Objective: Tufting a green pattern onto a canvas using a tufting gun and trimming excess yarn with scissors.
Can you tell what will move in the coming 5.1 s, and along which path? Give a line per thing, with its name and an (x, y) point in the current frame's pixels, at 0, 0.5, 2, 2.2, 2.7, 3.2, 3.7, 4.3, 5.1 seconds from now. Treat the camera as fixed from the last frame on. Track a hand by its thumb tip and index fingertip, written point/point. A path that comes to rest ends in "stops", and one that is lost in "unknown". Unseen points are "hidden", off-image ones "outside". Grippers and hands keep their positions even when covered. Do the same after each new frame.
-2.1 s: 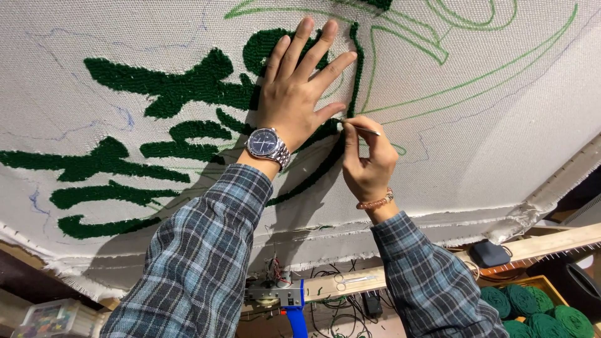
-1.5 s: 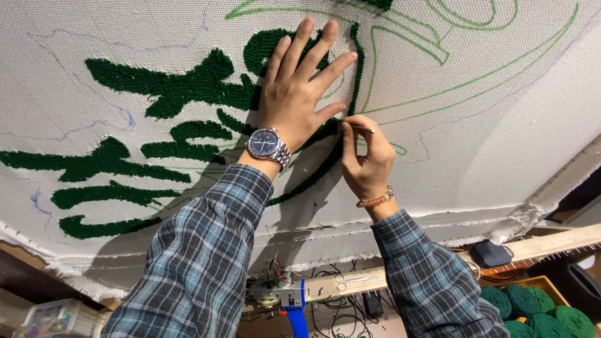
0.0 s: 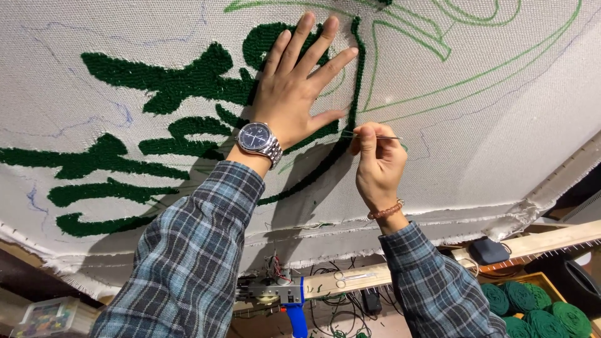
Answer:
small metal tweezers: (376, 136) (354, 135) (365, 139) (365, 141) (358, 134) (352, 132) (360, 144) stops
left hand: (346, 113)/(356, 49) (340, 100)/(355, 47) stops
right hand: (368, 129)/(356, 133) (341, 132)/(339, 122) (347, 132)/(342, 125) (347, 133)/(342, 126) (344, 129)/(341, 120) (340, 128)/(337, 119) (343, 136)/(340, 127) (347, 138)/(341, 127) (344, 133)/(339, 124)

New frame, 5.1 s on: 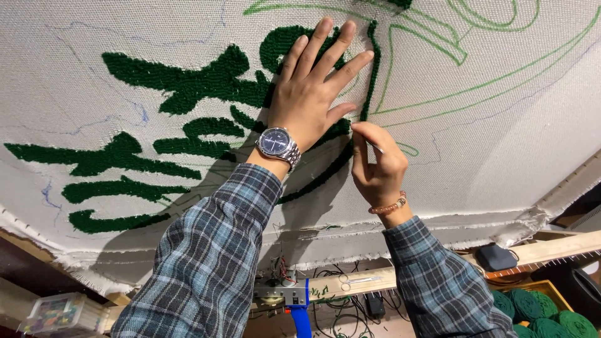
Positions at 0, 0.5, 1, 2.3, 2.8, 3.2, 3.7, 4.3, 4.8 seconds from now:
right hand: (358, 135)/(353, 127) (352, 133)/(349, 124) (367, 135)/(361, 128) (355, 132)/(350, 123) (356, 133)/(353, 124) (368, 133)/(361, 125) (357, 131)/(353, 123) (366, 129)/(361, 123) (366, 124)/(363, 129)

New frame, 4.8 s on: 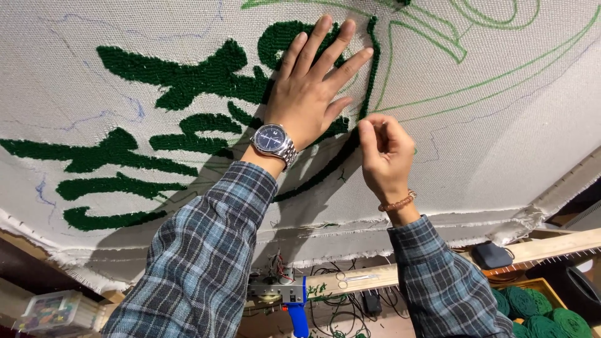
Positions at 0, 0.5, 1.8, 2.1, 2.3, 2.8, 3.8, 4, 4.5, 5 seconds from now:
silver metal scissors: (355, 279) (355, 279) (355, 279) (355, 279) (359, 295) (376, 272) (400, 171) (417, 154) (405, 138) (396, 133)
left hand: (352, 94)/(371, 49) (338, 115)/(344, 117) (341, 125)/(343, 108) (342, 133)/(352, 111) (333, 168)/(338, 151) (369, 282)/(373, 241) (363, 169)/(359, 152) (355, 135)/(352, 122) (349, 124)/(349, 121) (347, 129)/(349, 128)
right hand: (364, 122)/(361, 128) (358, 133)/(351, 150) (367, 285)/(367, 282) (370, 289)/(362, 278) (370, 304)/(361, 297) (362, 263)/(356, 265) (405, 202)/(404, 179) (421, 180)/(421, 153) (425, 157)/(417, 140) (423, 148)/(412, 135)

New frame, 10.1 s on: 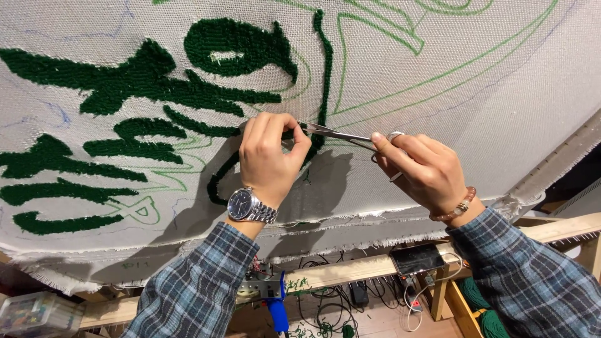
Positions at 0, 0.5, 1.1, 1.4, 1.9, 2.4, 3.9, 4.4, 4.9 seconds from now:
small metal tweezers: hidden hidden hidden hidden hidden (290, 257) (332, 149) hidden hidden
silver metal scissors: (348, 137) (347, 137) (342, 137) (341, 135) (358, 157) (352, 254) (343, 273) stops
left hand: (295, 129)/(294, 130) (295, 135)/(292, 134) (292, 131)/(292, 131) (293, 134)/(293, 133) (292, 149)/(297, 147) (307, 244)/(290, 259) unknown
right hand: (385, 151)/(374, 138) (385, 150)/(372, 138) (383, 148)/(370, 139) (381, 146)/(367, 138) (389, 167)/(383, 157) (375, 263)/(368, 254) (345, 139)/(324, 146) (304, 181)/(314, 191) (297, 178)/(289, 196)

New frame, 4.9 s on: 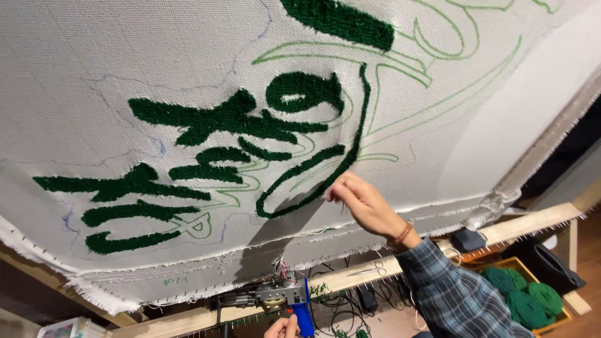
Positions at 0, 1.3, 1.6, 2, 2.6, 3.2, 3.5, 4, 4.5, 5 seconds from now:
left hand: (297, 317)/(300, 331) (324, 150)/(334, 126) stops
right hand: (336, 186)/(328, 202) (340, 140)/(341, 132) (340, 139)/(338, 133) (343, 140)/(340, 134) (339, 140)/(339, 134) stops

